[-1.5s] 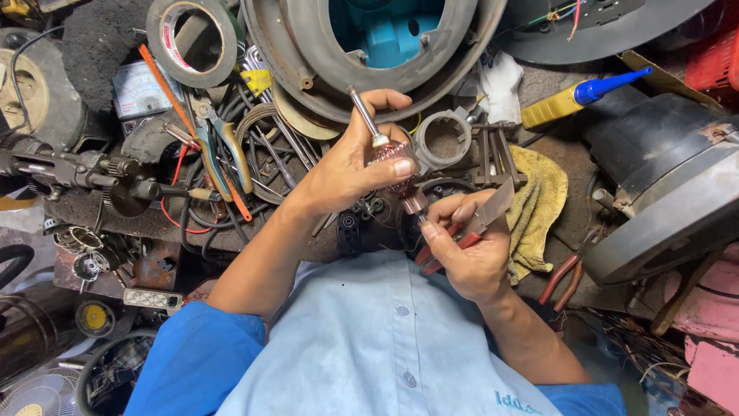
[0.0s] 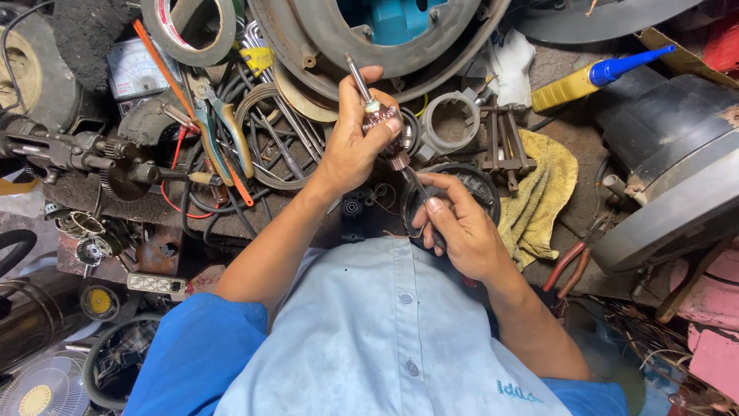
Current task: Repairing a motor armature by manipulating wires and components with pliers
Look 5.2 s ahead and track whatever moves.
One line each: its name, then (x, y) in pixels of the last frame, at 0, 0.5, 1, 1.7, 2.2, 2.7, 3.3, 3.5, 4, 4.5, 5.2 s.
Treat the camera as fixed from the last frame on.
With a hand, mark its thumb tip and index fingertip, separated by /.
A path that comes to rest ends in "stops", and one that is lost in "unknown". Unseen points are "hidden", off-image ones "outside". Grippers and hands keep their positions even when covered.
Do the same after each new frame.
copper-wound motor armature: (383, 126) (388, 127) (390, 126) (382, 127) (384, 128) (376, 130) (379, 136) (400, 187) (410, 173) (397, 156) (431, 165)
red-handled knife: (439, 220) (444, 218) (447, 219) (442, 221) (442, 220) (444, 225) (452, 211) (499, 159) (503, 141) (518, 146) (525, 165)
left hand: (395, 121)/(380, 74) (399, 124)/(384, 80) (402, 123)/(387, 80) (388, 121)/(379, 75) (390, 128)/(380, 80) (383, 123)/(374, 72) (381, 128)/(382, 85) (395, 176)/(414, 113) (411, 152)/(416, 118) (393, 157)/(388, 126) (441, 169)/(402, 131)
right hand: (431, 202)/(417, 177) (432, 199)/(419, 177) (430, 195)/(419, 171) (433, 202)/(419, 177) (429, 200)/(414, 177) (436, 208)/(422, 182) (447, 202)/(431, 171) (503, 161)/(501, 128) (496, 143)/(509, 120) (493, 130)/(502, 103) (423, 186)/(439, 144)

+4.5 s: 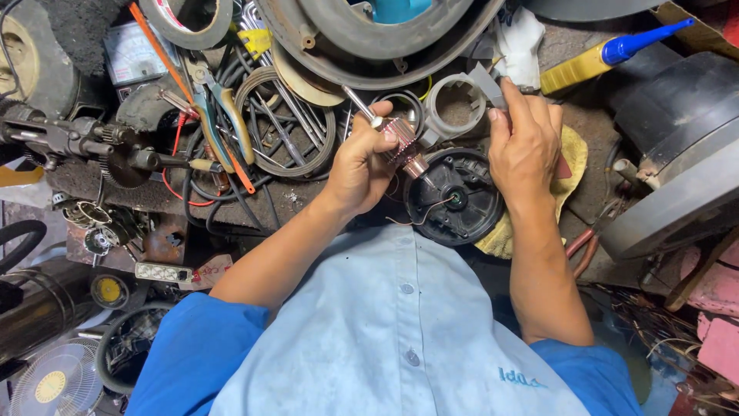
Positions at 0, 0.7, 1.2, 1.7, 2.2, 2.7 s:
copper-wound motor armature: (396, 140) (430, 148) (461, 152) (465, 173) (463, 188) (476, 190)
red-handled knife: (520, 125) (524, 141) stops
left hand: (392, 141)/(387, 109) (441, 152)/(401, 114) (367, 168)/(388, 122) (432, 171)/(425, 120) (440, 178)/(444, 174) (424, 168)/(421, 167)
right hand: (495, 111)/(504, 82) (422, 170)/(438, 126) (445, 176)/(470, 134) (459, 198)/(474, 155) (460, 205)/(463, 170) (472, 214)/(480, 167)

